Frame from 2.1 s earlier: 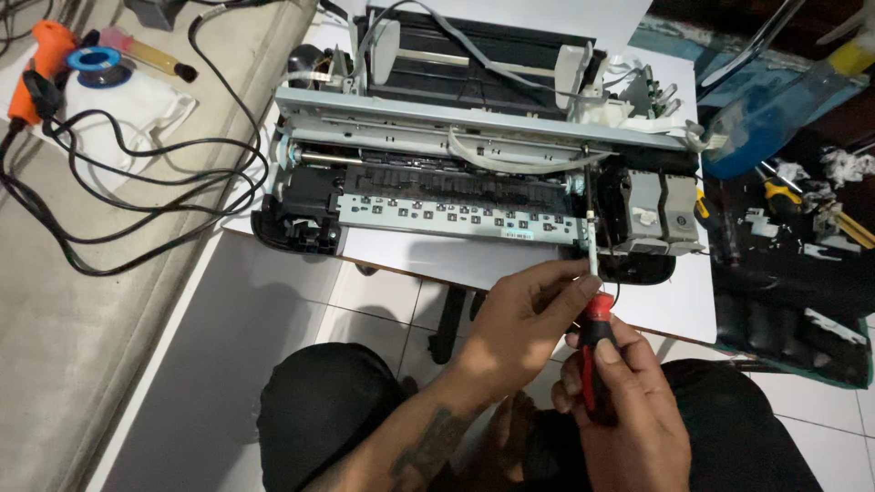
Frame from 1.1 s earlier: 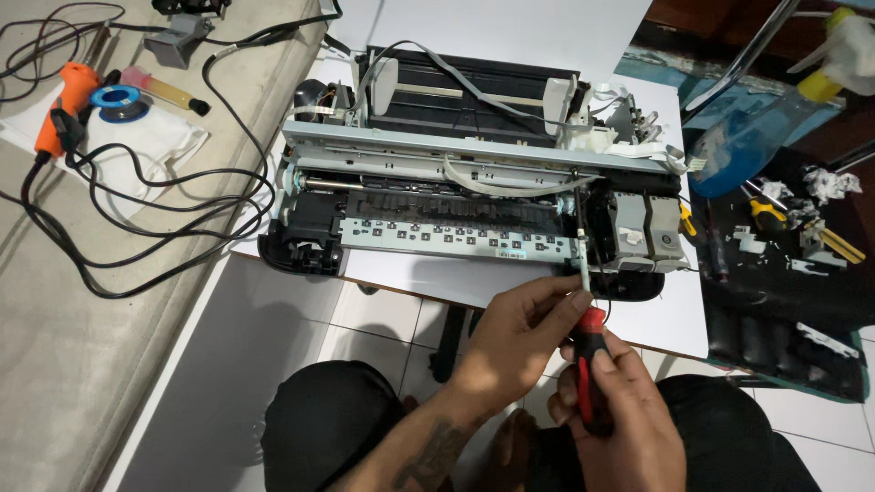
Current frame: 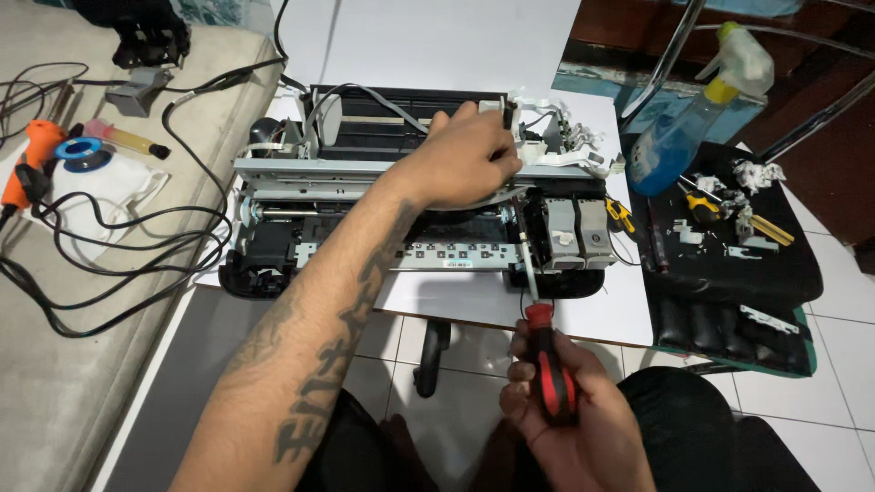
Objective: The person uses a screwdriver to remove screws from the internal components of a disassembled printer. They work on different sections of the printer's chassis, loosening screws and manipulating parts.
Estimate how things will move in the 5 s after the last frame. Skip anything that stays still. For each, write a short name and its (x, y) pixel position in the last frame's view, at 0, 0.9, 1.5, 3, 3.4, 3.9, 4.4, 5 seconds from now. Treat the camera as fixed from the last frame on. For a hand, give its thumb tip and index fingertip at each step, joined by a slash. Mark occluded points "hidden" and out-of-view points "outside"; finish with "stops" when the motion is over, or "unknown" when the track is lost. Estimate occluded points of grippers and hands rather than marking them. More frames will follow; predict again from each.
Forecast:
right hand: (560, 340)/(526, 330) (552, 324)/(520, 331) (557, 311)/(526, 325) (547, 312)/(516, 312) (545, 315)/(510, 318) (564, 306)/(532, 313) (552, 319)/(511, 306) (548, 320)/(531, 321)

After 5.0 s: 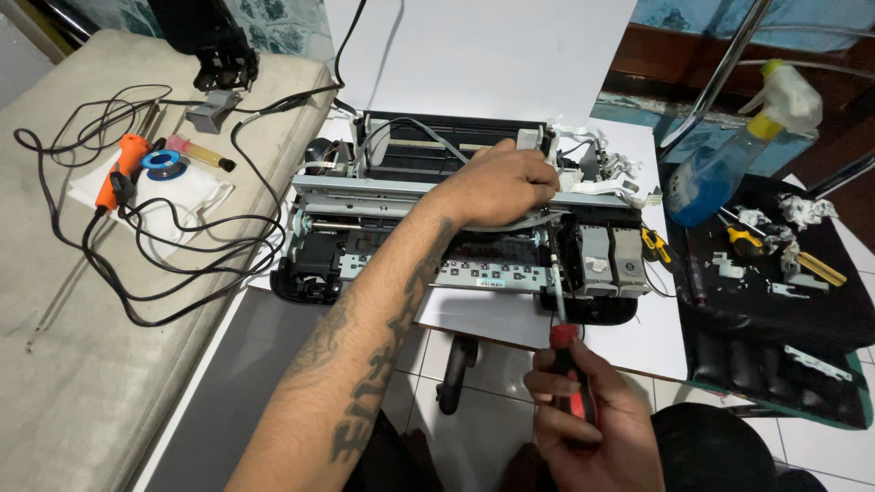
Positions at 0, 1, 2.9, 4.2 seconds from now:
red and black screwdriver: (563, 335) (576, 334) outside outside
left hand: (550, 188)/(558, 204) (552, 189)/(560, 202) (545, 121)/(535, 149) (473, 307)/(479, 293)
right hand: (580, 346)/(563, 345) (601, 340)/(578, 326) outside outside

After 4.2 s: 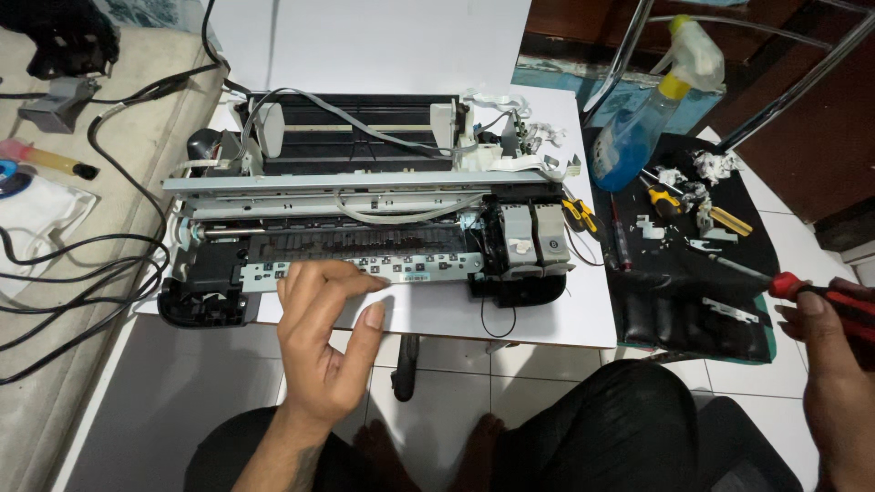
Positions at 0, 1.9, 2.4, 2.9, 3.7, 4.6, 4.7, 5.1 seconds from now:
red and black screwdriver: (785, 286) (630, 352) (599, 382) (478, 421) (308, 460) (220, 369) (218, 361) (216, 348)
left hand: (375, 309)/(385, 291) (390, 308)/(394, 289) (393, 343)/(407, 325) (360, 318)/(384, 296) (218, 317)/(264, 297) (215, 286)/(224, 254) (215, 278)/(224, 249) (214, 268)/(221, 239)

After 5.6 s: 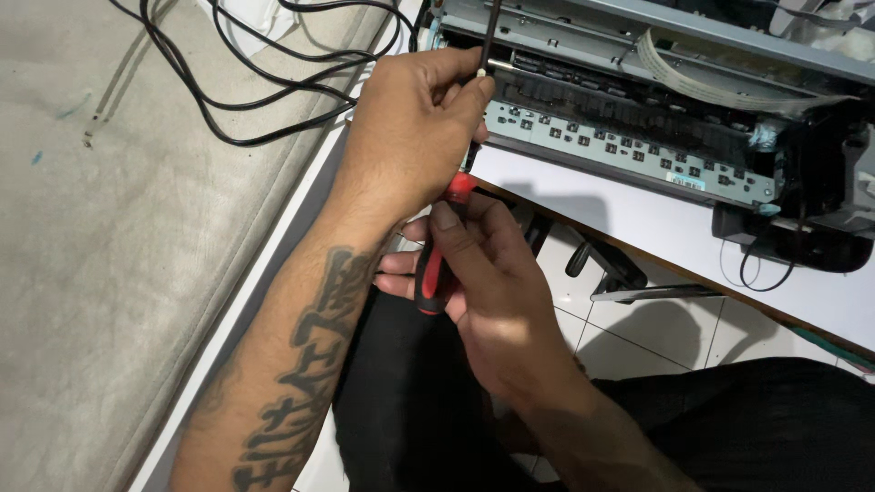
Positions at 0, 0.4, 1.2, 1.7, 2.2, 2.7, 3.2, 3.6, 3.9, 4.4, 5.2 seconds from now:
red and black screwdriver: (461, 187) (459, 186) (453, 169) (459, 162) (468, 165) (473, 168) (473, 166) (473, 167) (472, 168) (476, 164) (607, 340)
left hand: (490, 82)/(494, 58) (491, 84)/(490, 59) (486, 61)/(485, 123) (521, 65)/(481, 87) (536, 61)/(496, 86) (526, 45)/(491, 87) (515, 21)/(484, 67) outside/(455, 25) outside outside (451, 25)/outside
right hand: (444, 212)/(430, 202) (446, 212)/(429, 203) (466, 202)/(430, 183) (479, 184)/(443, 175) (480, 181)/(459, 175) (490, 181)/(443, 185) (504, 182)/(438, 175) (495, 178)/(454, 178) (504, 180)/(476, 140) (488, 179)/(474, 136) (647, 350)/(601, 291)

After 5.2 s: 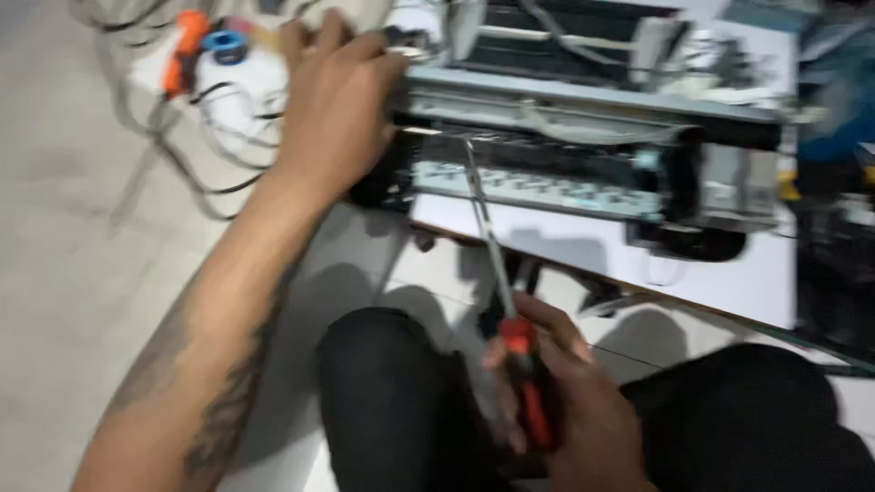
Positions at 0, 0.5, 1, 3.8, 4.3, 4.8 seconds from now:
red and black screwdriver: (515, 335) outside outside (832, 344) (622, 336) (427, 288)
left hand: (375, 113)/(392, 87) (452, 128)/(458, 84) (593, 262)/(596, 228) (585, 207)/(605, 203) (536, 195)/(560, 190) (428, 245)/(433, 216)
right hand: (541, 338)/(512, 298) outside outside unknown

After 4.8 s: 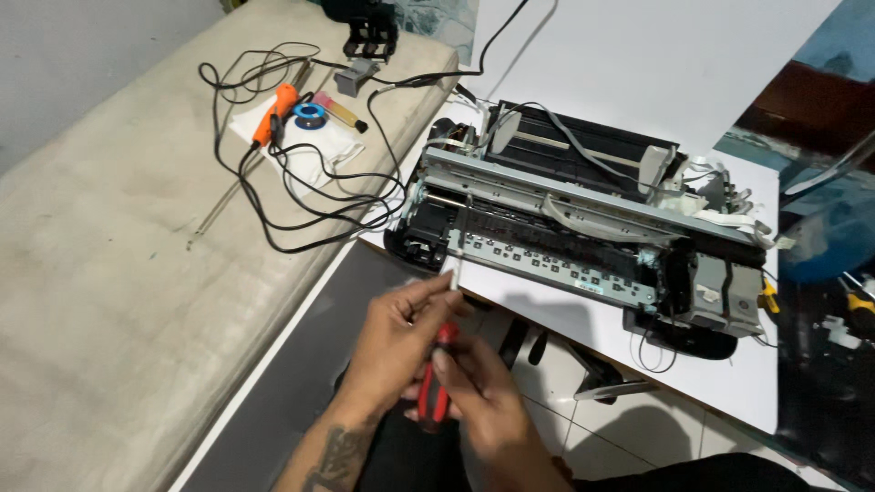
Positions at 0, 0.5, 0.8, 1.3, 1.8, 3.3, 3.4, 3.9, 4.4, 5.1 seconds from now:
red and black screwdriver: (446, 333) (423, 297) (425, 289) (425, 285) (423, 285) (409, 274) stops
left hand: (454, 296)/(460, 273) (430, 266)/(442, 258) (435, 258)/(447, 254) (434, 256)/(448, 251) (432, 261)/(440, 250) (366, 346)/(373, 352) (378, 354)/(371, 341) (361, 342)/(373, 340) (353, 344)/(358, 336) (363, 342)/(369, 334)
right hand: (441, 360)/(434, 339) (412, 313)/(405, 323) (416, 307)/(405, 310) (416, 305)/(407, 310) (415, 301)/(402, 312) (406, 302)/(386, 282) (416, 290)/(388, 277) (403, 302)/(391, 285) (398, 300)/(392, 275) (403, 304)/(392, 276)

